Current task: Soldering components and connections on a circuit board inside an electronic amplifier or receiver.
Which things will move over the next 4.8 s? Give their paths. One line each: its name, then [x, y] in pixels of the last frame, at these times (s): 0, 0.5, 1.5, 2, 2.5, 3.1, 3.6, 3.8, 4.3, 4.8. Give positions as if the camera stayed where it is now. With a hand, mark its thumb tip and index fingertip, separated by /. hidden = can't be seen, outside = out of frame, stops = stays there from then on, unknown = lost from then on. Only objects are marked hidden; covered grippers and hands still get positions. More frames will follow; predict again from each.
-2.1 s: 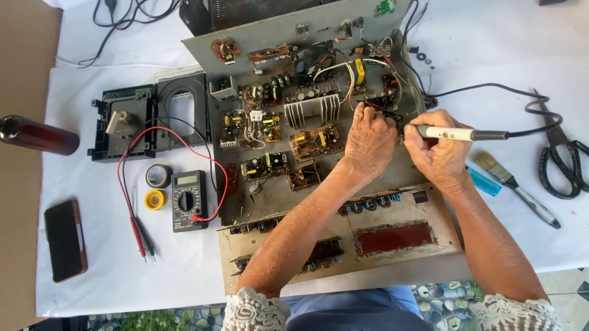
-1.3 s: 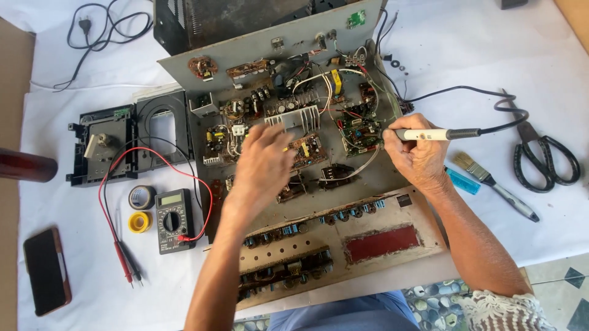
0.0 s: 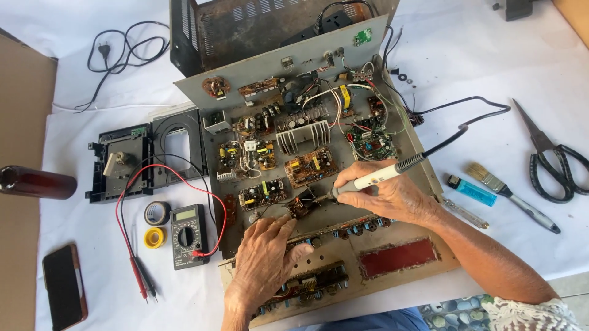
white corded soldering iron: [372, 179] [361, 185] [359, 181] [349, 180] [344, 178] [340, 176] [343, 175] [342, 175] [383, 142] [373, 145]
left hand: [310, 248]/[293, 219] [317, 244]/[293, 211] [318, 245]/[294, 215] [320, 247]/[296, 216] [319, 247]/[297, 217] [349, 251]/[315, 207] [345, 241]/[316, 204] stops
right hand: [341, 199]/[339, 189] [338, 204]/[336, 193] [337, 197]/[334, 189] [330, 196]/[329, 189] [323, 193]/[330, 187] [321, 188]/[328, 184] [325, 187]/[331, 184] [322, 190]/[327, 183] [351, 157]/[353, 153] [346, 159]/[349, 156]

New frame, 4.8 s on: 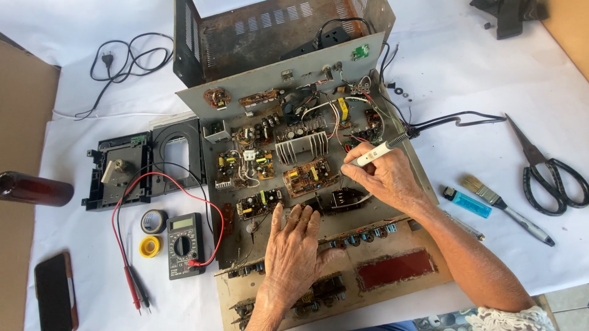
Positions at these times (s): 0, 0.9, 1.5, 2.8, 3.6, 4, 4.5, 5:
white corded soldering iron: [370, 156] [372, 157] [372, 152] [396, 142] [375, 145] [378, 143] stops
left hand: [346, 250]/[314, 212] [326, 240]/[311, 213] [299, 198]/[289, 181] [296, 196]/[293, 174] stops
right hand: [344, 169]/[346, 167] [344, 170]/[346, 167] [344, 160]/[348, 157] [355, 152]/[355, 150] [346, 154]/[349, 153] [347, 153]/[350, 153] [348, 152]/[352, 151] [349, 149]/[351, 148]

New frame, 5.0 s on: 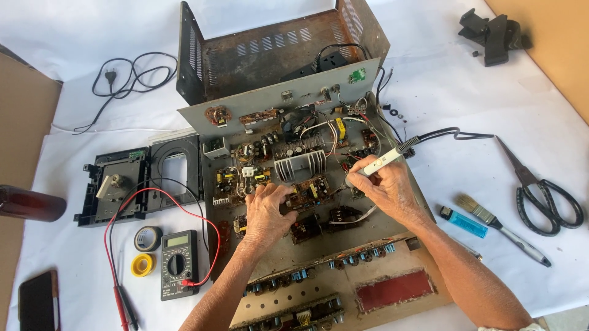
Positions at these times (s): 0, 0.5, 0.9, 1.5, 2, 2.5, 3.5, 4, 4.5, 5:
white corded soldering iron: [379, 163] [382, 161] [378, 162] [381, 159] [377, 170] [374, 175] [337, 190] stops
right hand: [347, 169]/[349, 168] [351, 169]/[353, 170] [347, 172]/[350, 173] [350, 167]/[352, 167] [346, 177]/[343, 175] [345, 185]/[341, 184] [316, 192]/[312, 186] [317, 193]/[314, 187] [317, 190]/[314, 188] [315, 196]/[313, 194]

